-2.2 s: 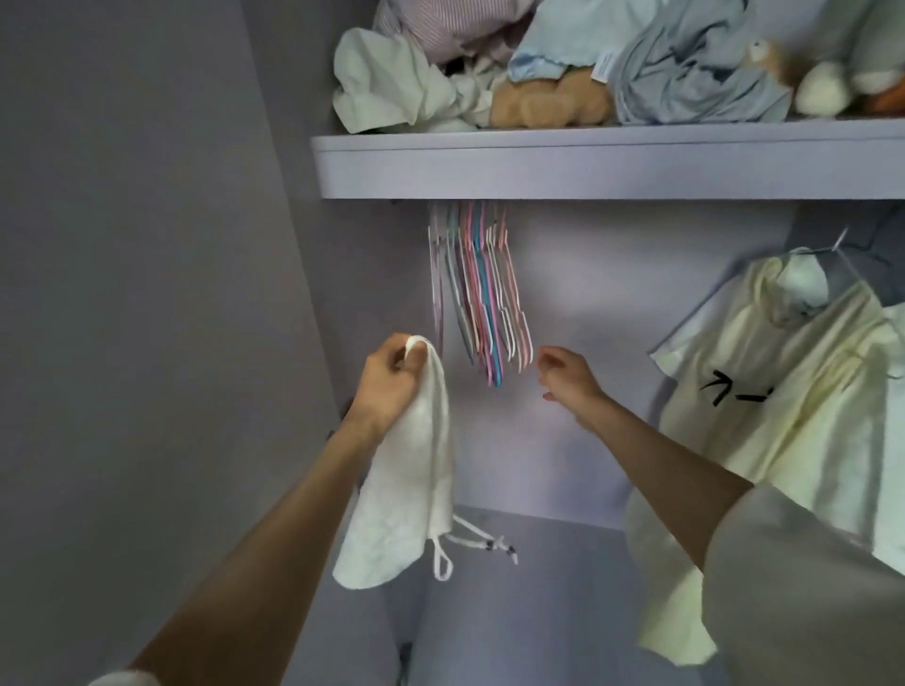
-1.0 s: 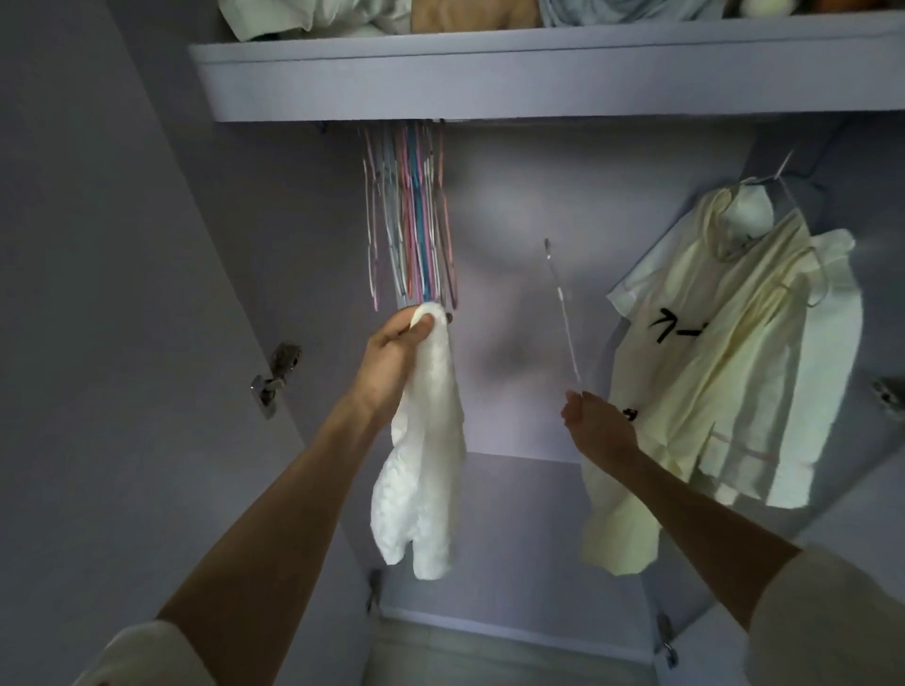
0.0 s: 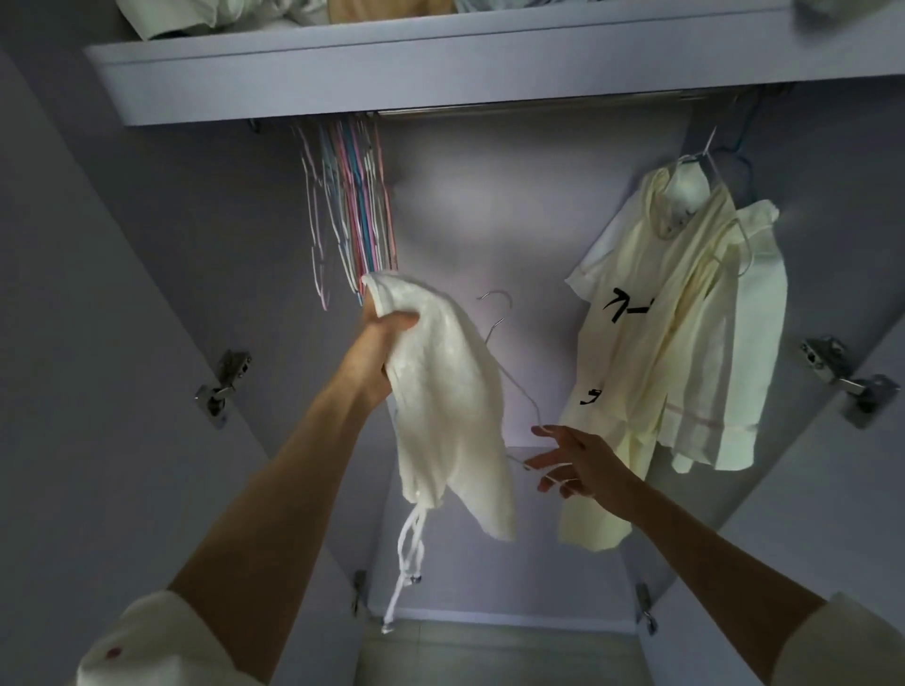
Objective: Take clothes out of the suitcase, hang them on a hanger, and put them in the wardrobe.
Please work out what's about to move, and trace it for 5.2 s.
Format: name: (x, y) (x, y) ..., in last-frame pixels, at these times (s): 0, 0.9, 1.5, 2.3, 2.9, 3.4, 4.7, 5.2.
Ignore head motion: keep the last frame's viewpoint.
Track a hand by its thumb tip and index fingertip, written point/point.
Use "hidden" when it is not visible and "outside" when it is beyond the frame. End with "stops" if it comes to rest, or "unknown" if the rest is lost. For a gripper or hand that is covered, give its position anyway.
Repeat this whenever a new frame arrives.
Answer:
white drawstring garment: (445, 403) (481, 463) (493, 447) (483, 442) (470, 461) (477, 459) (469, 449) (485, 440)
white wire hanger: (502, 379) (499, 374) (520, 367) (496, 394) (507, 389) (523, 381) (474, 353) (468, 351)
left hand: (424, 316)/(409, 282) (459, 385)/(479, 376) (466, 403)/(467, 377) (479, 326)/(495, 336) (428, 372)/(422, 382) (450, 365)/(432, 358) (472, 388)/(470, 397) (450, 388)/(446, 365)
right hand: (544, 432)/(526, 436) (587, 447)/(568, 482) (598, 430)/(575, 464) (576, 445)/(552, 449) (606, 443)/(579, 453) (616, 440)/(589, 458) (558, 398)/(532, 415) (561, 392)/(561, 435)

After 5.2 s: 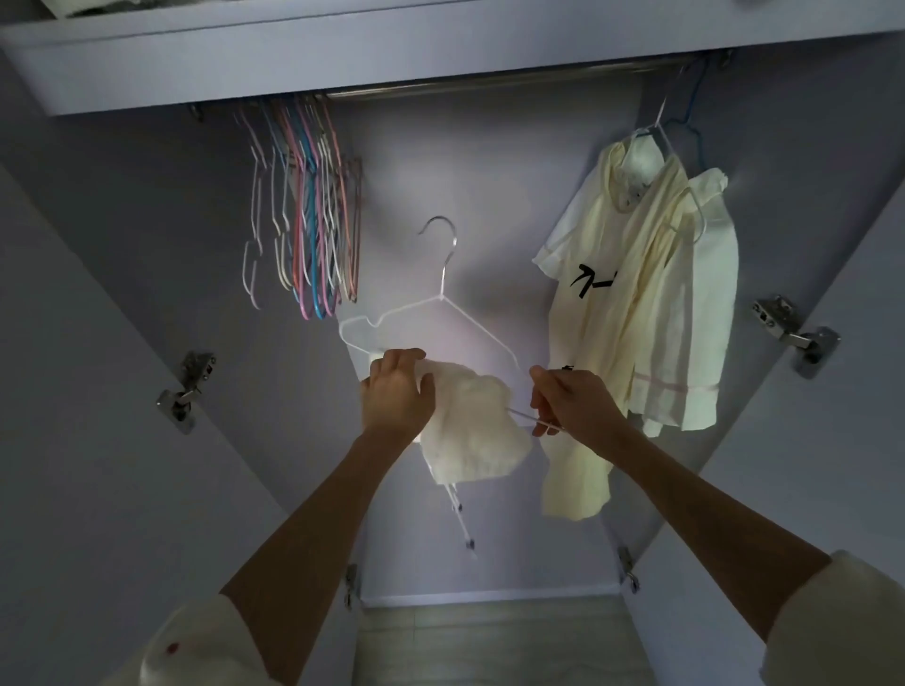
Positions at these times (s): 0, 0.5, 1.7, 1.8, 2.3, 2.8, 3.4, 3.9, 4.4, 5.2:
white drawstring garment: (464, 421) (518, 388) (612, 246) (615, 250) (597, 242) stops
white wire hanger: (438, 332) (511, 293) (655, 154) (656, 155) (637, 157) stops
left hand: (424, 372)/(419, 349) (468, 297)/(463, 271) (503, 141)/(524, 35) (501, 144)/(522, 40) (508, 192)/(524, 102) (435, 510)/(422, 450) outside outside outside outside
right hand: (532, 367)/(535, 408) (586, 325)/(580, 368) (662, 213)/(665, 216) (675, 208)/(685, 206) (657, 250)/(661, 230) (522, 501)/(505, 487) outside outside outside outside

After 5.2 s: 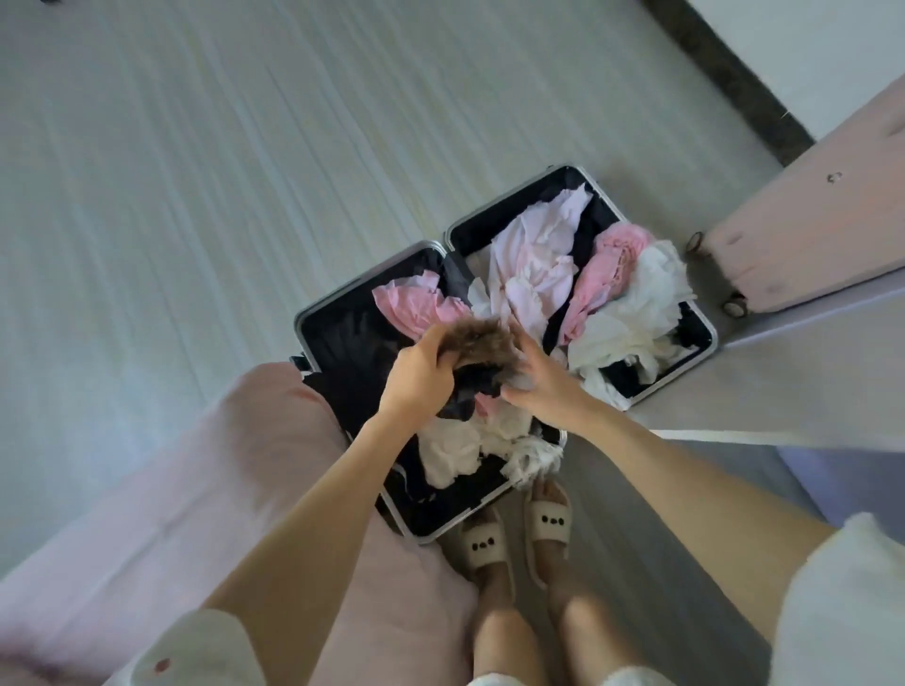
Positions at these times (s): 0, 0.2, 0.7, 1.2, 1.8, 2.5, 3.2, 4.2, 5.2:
black fur-trimmed top: (474, 365) (509, 397) (823, 667) hidden hidden hidden hidden hidden hidden
left hand: (448, 349)/(455, 326) (512, 328)/(523, 309) (868, 632)/(832, 595) outside unknown
right hand: (498, 391)/(504, 323) (531, 387)/(508, 341) outside unknown

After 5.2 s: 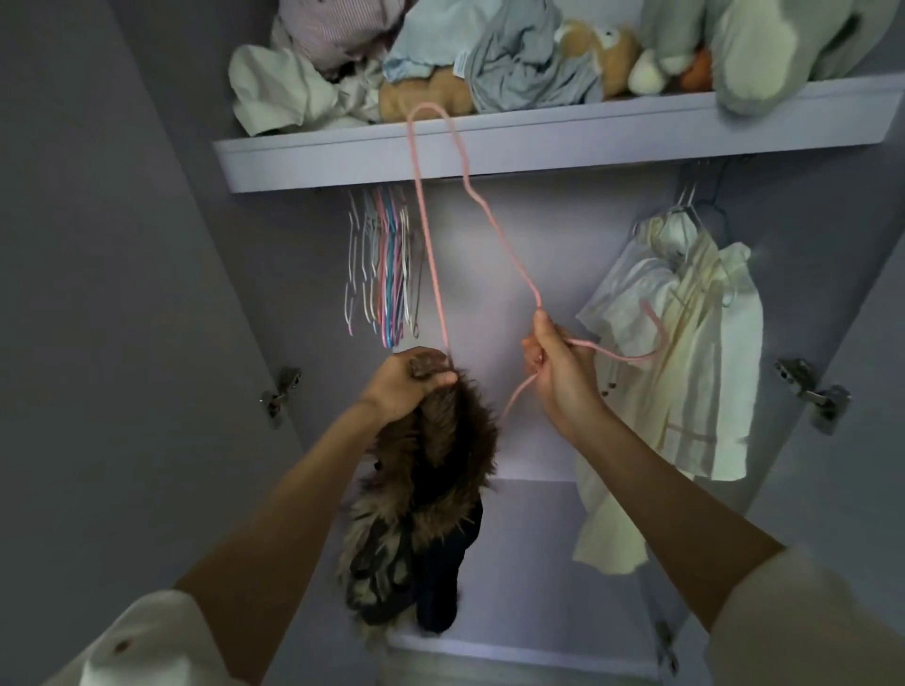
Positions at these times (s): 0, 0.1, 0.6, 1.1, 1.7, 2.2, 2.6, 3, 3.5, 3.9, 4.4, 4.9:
black fur-trimmed top: (421, 495) (405, 489) (388, 486) (415, 477) (449, 467) (460, 467) (479, 499) (475, 481) (461, 473) (454, 465) (489, 488) (537, 498)
pink hanger: (488, 297) (543, 289) (448, 259) (435, 289) (455, 339) (477, 373) (486, 379) (464, 355) (434, 354) (433, 360) (451, 373) (504, 377)
left hand: (447, 379)/(440, 359) (422, 378)/(413, 348) (364, 373)/(391, 358) (373, 338)/(382, 323) (326, 349)/(326, 342) (387, 336)/(394, 323) (406, 381)/(391, 366) (362, 365)/(377, 353) (347, 383)/(362, 365) (352, 372)/(371, 358) (377, 394)/(382, 371) (444, 371)/(441, 340)
right hand: (535, 313)/(529, 348) (572, 294)/(557, 344) (502, 282)/(515, 315) (482, 323)/(434, 347) (512, 330)/(516, 356) (487, 350)/(503, 384) (496, 334)/(533, 368) (538, 359)/(538, 372) (583, 378)/(575, 337) (558, 382)/(556, 377) (585, 390)/(586, 393) (615, 414)/(615, 400)

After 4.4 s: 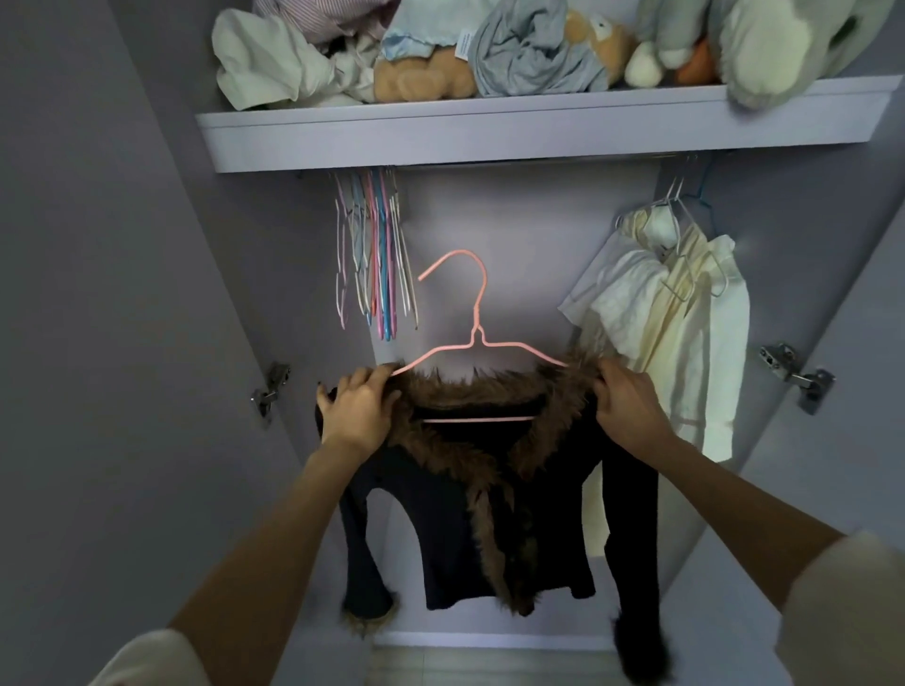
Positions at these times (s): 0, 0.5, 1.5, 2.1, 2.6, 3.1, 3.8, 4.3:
black fur-trimmed top: (488, 481) (535, 488) (618, 336) (623, 358) (614, 390) (614, 390) hidden hidden
pink hanger: (478, 365) (529, 367) (646, 222) (661, 215) (667, 231) hidden hidden hidden
left hand: (387, 389)/(388, 364) (454, 363)/(448, 332) (550, 191)/(564, 123) (555, 214)/(564, 144) (461, 420)/(451, 366) outside outside outside
right hand: (601, 379)/(597, 383) (627, 402)/(624, 389) (662, 254)/(661, 259) (669, 276)/(670, 264) (551, 450)/(542, 431) outside outside outside

